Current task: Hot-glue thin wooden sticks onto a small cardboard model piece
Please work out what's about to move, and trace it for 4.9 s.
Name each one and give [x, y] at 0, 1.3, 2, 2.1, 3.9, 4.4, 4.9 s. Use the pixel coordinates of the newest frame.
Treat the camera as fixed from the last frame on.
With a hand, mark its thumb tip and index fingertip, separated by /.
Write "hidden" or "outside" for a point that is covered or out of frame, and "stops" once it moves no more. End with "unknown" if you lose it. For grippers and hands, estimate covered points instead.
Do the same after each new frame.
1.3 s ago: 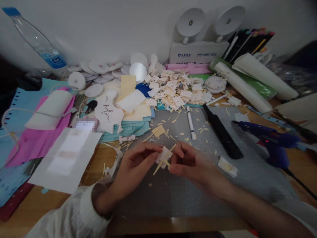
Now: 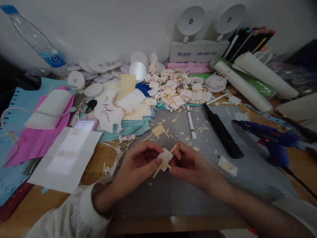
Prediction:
small cardboard model piece with stick legs: [165, 157] [165, 154] [173, 163] [171, 162] [168, 158] stops
blue hot glue gun: [270, 138] [270, 138] [270, 138] [270, 138] hidden [219, 144] [212, 150]
short flat wooden stick: hidden [199, 176] [195, 175] [195, 175] [157, 152] [155, 154] [157, 158]
left hand: [165, 160]/[165, 153] [163, 157]/[161, 151] [169, 168]/[175, 163] [167, 166]/[176, 162] [159, 156]/[156, 164] [156, 157]/[148, 169] [158, 161]/[150, 171]
right hand: [167, 170]/[181, 162] [189, 150]/[184, 155] [207, 187]/[196, 177] [209, 187]/[196, 178] unknown

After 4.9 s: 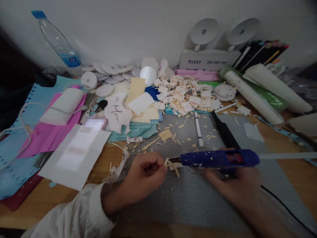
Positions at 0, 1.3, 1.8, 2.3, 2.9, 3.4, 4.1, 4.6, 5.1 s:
small cardboard model piece with stick legs: [175, 164] [175, 164] [175, 164] [175, 164] hidden hidden [177, 163] [175, 163] [172, 152]
blue hot glue gun: [223, 159] [263, 148] [302, 153] stops
short flat wooden stick: [166, 162] [167, 161] [166, 156] [168, 158] [170, 170] [177, 168] [195, 139] [196, 137] [187, 153]
left hand: [167, 166]/[159, 175] [169, 166]/[160, 175] [169, 162]/[165, 168] [171, 167]/[166, 172] [177, 185]/[175, 191] [179, 186]/[173, 187] [171, 173]/[174, 164] [171, 171]/[173, 163] [169, 162]/[167, 154]
right hand: [206, 162]/[213, 156] [232, 147]/[243, 150] [278, 159]/[295, 171] [273, 206]/[262, 194] [174, 174]/[169, 171] [177, 169]/[177, 175] [193, 139]/[191, 145] [196, 139]/[193, 143] [187, 154]/[187, 155]

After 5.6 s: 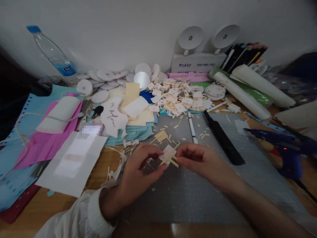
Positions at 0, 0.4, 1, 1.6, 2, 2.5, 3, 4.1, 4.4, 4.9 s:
small cardboard model piece with stick legs: [168, 154] [169, 154] [171, 157] [171, 157] [170, 156] [163, 156] [158, 162] [161, 175] stops
short flat wooden stick: [175, 158] [176, 159] hidden hidden [178, 164] hidden hidden [164, 185] stops
left hand: [164, 164]/[163, 155] [165, 164]/[164, 156] [166, 167]/[167, 159] [167, 167]/[167, 159] [168, 169]/[164, 152] [167, 165]/[163, 149] [166, 165]/[164, 154] [169, 169]/[170, 172] [169, 167]/[171, 172] [169, 169]/[169, 171]
right hand: [175, 158]/[178, 160] [175, 158]/[177, 157] [174, 160]/[174, 158] [174, 159]/[173, 159] [176, 154]/[175, 157] [169, 159]/[173, 164] [169, 166]/[172, 166] [170, 166]/[173, 170] stops

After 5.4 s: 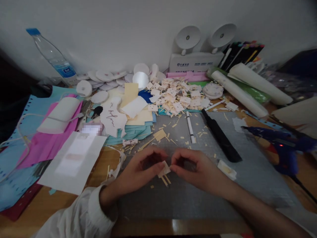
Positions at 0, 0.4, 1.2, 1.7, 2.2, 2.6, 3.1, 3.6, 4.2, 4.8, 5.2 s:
small cardboard model piece with stick legs: [163, 169] [175, 166] [179, 169] stops
short flat wooden stick: [168, 179] [180, 175] [183, 177] stops
long thin wooden stick: hidden [147, 145] [150, 156] [154, 166] [159, 201] [164, 199] hidden hidden hidden hidden [173, 162]
left hand: [165, 162]/[167, 159] [141, 137]/[145, 137] [143, 149]/[149, 150] [150, 169]/[152, 163] [156, 197]/[156, 190] [158, 204]/[162, 203] [156, 204]/[160, 211] [154, 213]/[160, 220] [132, 141]/[139, 139] [185, 185]/[183, 176] [164, 161]/[164, 164]
right hand: [172, 166]/[174, 170] [183, 162]/[187, 167] unknown

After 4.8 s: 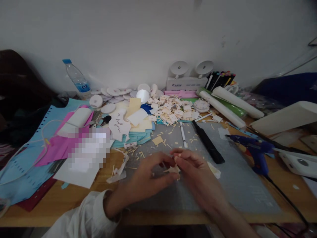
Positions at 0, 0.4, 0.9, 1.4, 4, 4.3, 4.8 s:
blue hot glue gun: [255, 146] [255, 146] [255, 146] [255, 146] [224, 120] [196, 137] [186, 143]
long thin wooden stick: hidden [167, 155] [144, 140] [139, 145] [150, 144] [153, 147] [154, 150]
left hand: [175, 171]/[175, 166] [160, 154]/[161, 157] [141, 142]/[139, 148] [135, 144]/[132, 148] [149, 145]/[151, 144] [152, 147]/[154, 145] [153, 150]/[153, 146]
right hand: [176, 158]/[178, 161] [177, 156]/[177, 156] [153, 184]/[155, 185] [152, 184]/[154, 186] [203, 125]/[211, 128] [187, 142]/[192, 135] [183, 147]/[186, 142]

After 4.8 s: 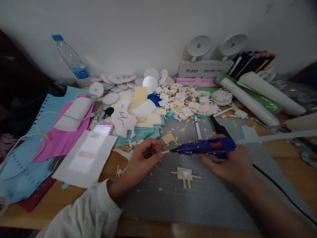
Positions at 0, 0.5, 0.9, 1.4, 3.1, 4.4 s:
blue hot glue gun: [208, 147] [205, 147] [204, 147] [204, 148] [295, 159] [295, 159]
long thin wooden stick: [165, 152] [164, 153] [165, 153] [165, 154] [171, 152] [194, 138]
left hand: [164, 152]/[163, 147] [165, 153]/[164, 148] [165, 154]/[164, 149] [165, 154]/[164, 149] [168, 156]/[163, 149] [183, 179]/[179, 171]
right hand: [202, 150]/[206, 144] [199, 150]/[203, 145] [200, 151]/[202, 145] [201, 151]/[203, 145] [297, 211]/[291, 198] [196, 144]/[196, 145]

